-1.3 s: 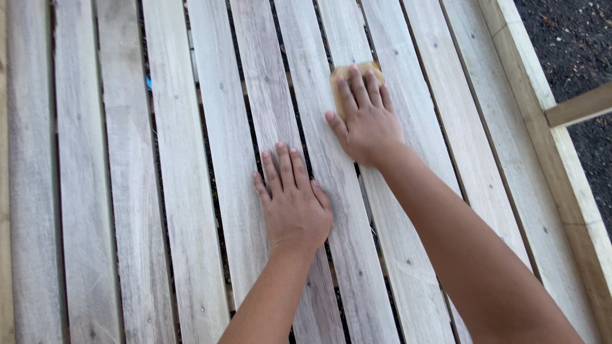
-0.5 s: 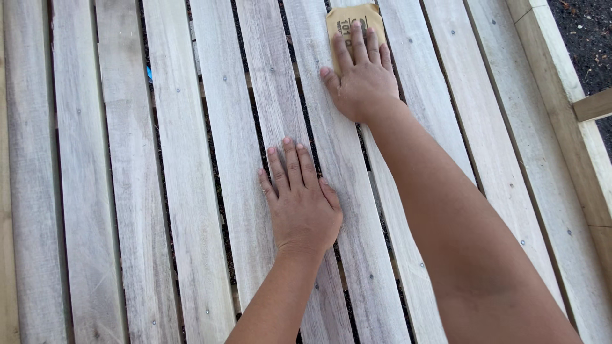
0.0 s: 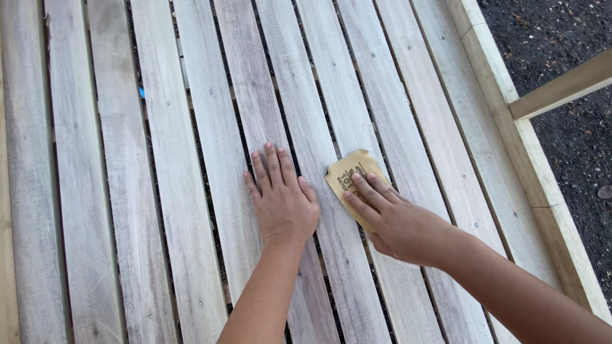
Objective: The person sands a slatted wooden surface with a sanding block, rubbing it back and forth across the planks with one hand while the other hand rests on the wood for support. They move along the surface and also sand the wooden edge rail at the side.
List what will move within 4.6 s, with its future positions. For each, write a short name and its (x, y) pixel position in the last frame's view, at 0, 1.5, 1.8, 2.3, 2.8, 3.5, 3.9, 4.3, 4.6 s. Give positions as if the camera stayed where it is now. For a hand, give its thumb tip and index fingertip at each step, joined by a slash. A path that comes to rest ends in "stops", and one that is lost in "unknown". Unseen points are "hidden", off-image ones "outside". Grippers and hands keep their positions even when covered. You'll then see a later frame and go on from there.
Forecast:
tan sandpaper sanding block: (359, 188) (406, 169) (401, 162) (397, 204) (381, 108) (370, 64) (414, 202) (379, 90) (387, 124)
left hand: (299, 181)/(278, 149) (348, 170)/(323, 139) (348, 170)/(324, 139) (348, 169)/(323, 137) (348, 168)/(324, 137) (351, 170)/(326, 139) stops
right hand: (372, 235)/(344, 190) (378, 205)/(385, 163) (365, 193)/(372, 152) (366, 231)/(377, 190) (350, 133)/(360, 96) (339, 87)/(348, 53) (394, 234)/(394, 191) (353, 117)/(359, 83) (364, 155)/(368, 117)

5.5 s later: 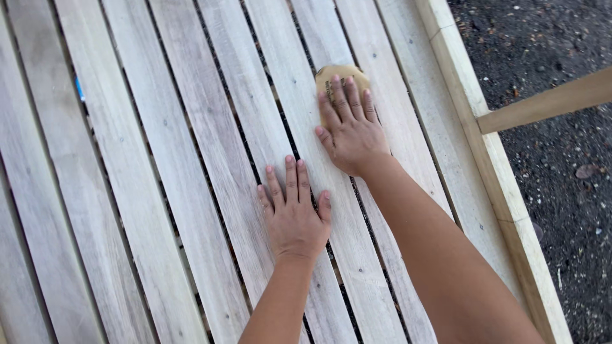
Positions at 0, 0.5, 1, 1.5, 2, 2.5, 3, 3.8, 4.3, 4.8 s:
tan sandpaper sanding block: (344, 94) (366, 177) (373, 183) (338, 87) (378, 206) (356, 151) (353, 133) (370, 182) (371, 184) (342, 91)
right hand: (318, 128)/(324, 92) (338, 210)/(344, 168) (350, 220)/(353, 181) (310, 120)/(320, 82) (355, 238)/(355, 198) (334, 184)/(338, 144) (325, 162)/(333, 123) (349, 232)/(361, 181) (348, 216)/(350, 178) (316, 123)/(321, 88)

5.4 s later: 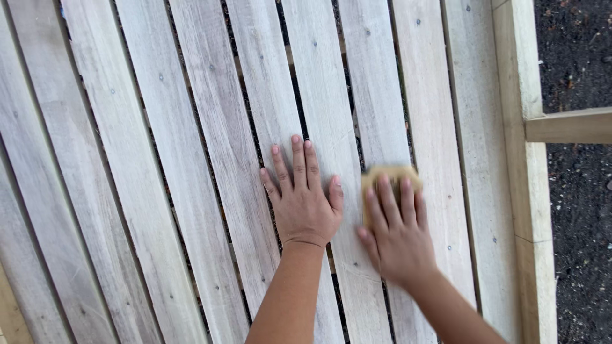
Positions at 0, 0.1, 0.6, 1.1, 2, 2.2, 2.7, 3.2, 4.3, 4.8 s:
tan sandpaper sanding block: (392, 202) (380, 126) (393, 202) (369, 45) (366, 38) (381, 132) (372, 84) (392, 206) (394, 202) (376, 86)
right hand: (362, 227)/(371, 184) (347, 158)/(357, 115) (360, 233)/(372, 191) (333, 83)/(345, 40) (333, 75)/(344, 30) (349, 164)/(357, 122) (338, 115)/(348, 71) (364, 235)/(369, 193) (366, 227)/(368, 185) (347, 121)/(352, 75)

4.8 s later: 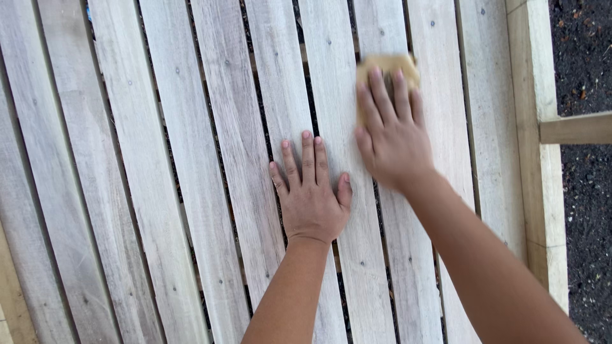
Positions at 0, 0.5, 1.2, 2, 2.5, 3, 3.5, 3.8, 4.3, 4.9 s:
tan sandpaper sanding block: (387, 91) (391, 125) (499, 250) (430, 102) (427, 129) (431, 189) (424, 86) (421, 64) (429, 178) (435, 209)
left hand: (342, 175)/(314, 140) (344, 183)/(316, 147) (339, 165)/(309, 129) (352, 156)/(337, 119) (369, 155)/(359, 116) (366, 149)/(346, 112) (371, 152)/(350, 116) (369, 147)/(349, 110) (365, 152)/(344, 115) (362, 145)/(342, 107)
right hand: (357, 124)/(363, 79) (358, 151)/(366, 108) (466, 282)/(483, 235) (391, 128)/(406, 79) (388, 159)/(400, 116) (402, 220)/(412, 178) (385, 112)/(401, 71) (385, 94)/(400, 51) (384, 205)/(407, 156) (403, 238)/(412, 194)

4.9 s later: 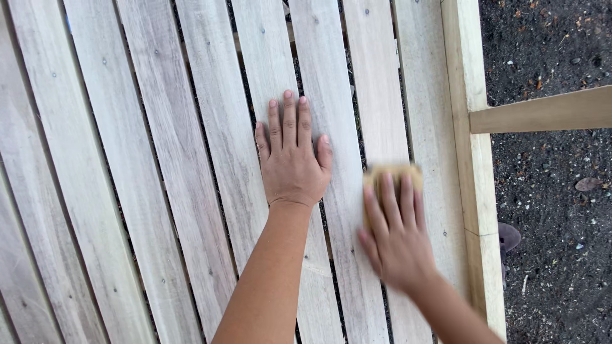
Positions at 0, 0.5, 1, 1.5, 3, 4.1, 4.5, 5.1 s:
tan sandpaper sanding block: (393, 200) (370, 32) (399, 237) (378, 15) (395, 191) (381, 62) (389, 117) (367, 6)
right hand: (362, 229)/(372, 186) (330, 65)/(347, 19) (364, 259)/(378, 215) (339, 43)/outside (362, 212)/(373, 170) (343, 81)/(360, 34) (354, 147)/(361, 101) (337, 31)/outside

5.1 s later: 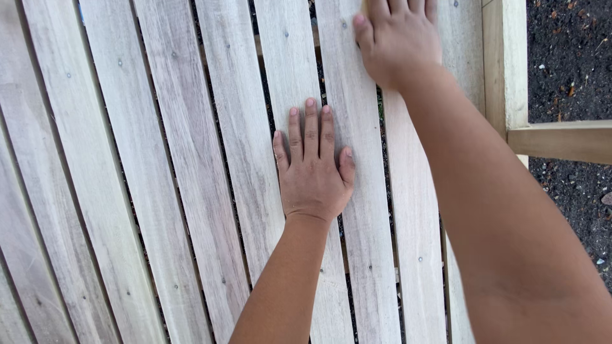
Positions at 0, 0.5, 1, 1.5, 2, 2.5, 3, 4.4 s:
tan sandpaper sanding block: (394, 4) (422, 248) outside (420, 243) (395, 5) (417, 185) (407, 71) (443, 136)
left hand: (345, 150)/(326, 108) (345, 144)/(325, 102) (347, 147)/(327, 106) (344, 147)/(324, 105) (344, 149)/(325, 107) (345, 151)/(326, 108) (354, 149)/(327, 104) (362, 137)/(329, 99)
right hand: (360, 30)/outside (389, 268)/(395, 224) (364, 16)/outside (382, 259)/(394, 217) (360, 27)/outside (376, 203)/(390, 158) (363, 98)/(379, 45) (399, 154)/(421, 107)

